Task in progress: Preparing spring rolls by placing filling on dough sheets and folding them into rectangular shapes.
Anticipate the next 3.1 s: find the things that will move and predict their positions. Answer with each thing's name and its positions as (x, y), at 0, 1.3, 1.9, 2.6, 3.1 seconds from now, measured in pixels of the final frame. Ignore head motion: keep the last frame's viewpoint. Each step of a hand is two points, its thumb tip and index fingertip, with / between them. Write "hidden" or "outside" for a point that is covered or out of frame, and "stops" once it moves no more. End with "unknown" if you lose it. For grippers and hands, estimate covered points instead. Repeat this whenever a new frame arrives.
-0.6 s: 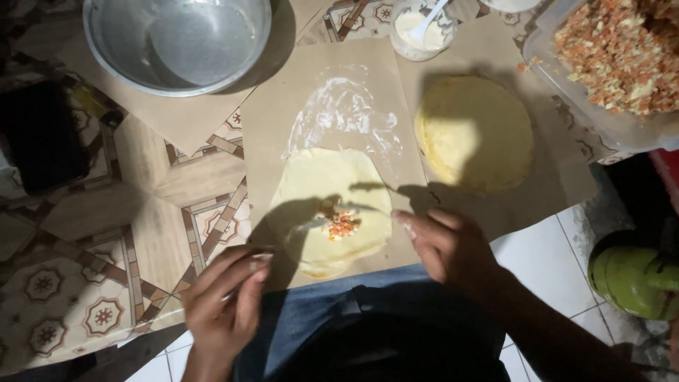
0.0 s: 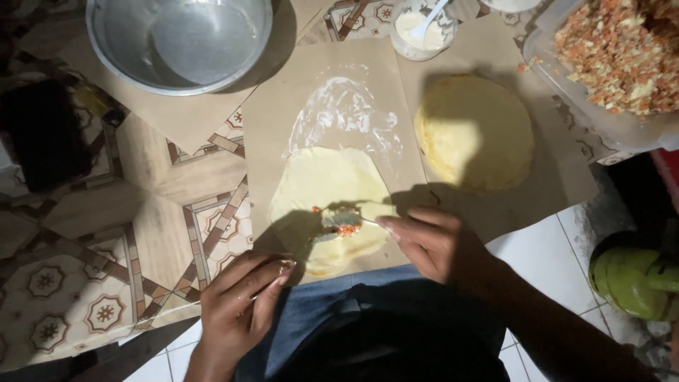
metal spoon: (312, 243) (444, 126) (541, 92) stops
metal spoon: (365, 221) (607, 142) (575, 98) (564, 106) (564, 106)
left hand: (281, 276)/(288, 266) (406, 180)/(423, 158) (526, 81)/(537, 84) (393, 186)/(404, 203) (385, 192)/(392, 201)
right hand: (398, 233)/(379, 219) (610, 166)/(595, 160) (571, 119)/(585, 97) (417, 260)/(408, 238) (379, 256)/(372, 231)

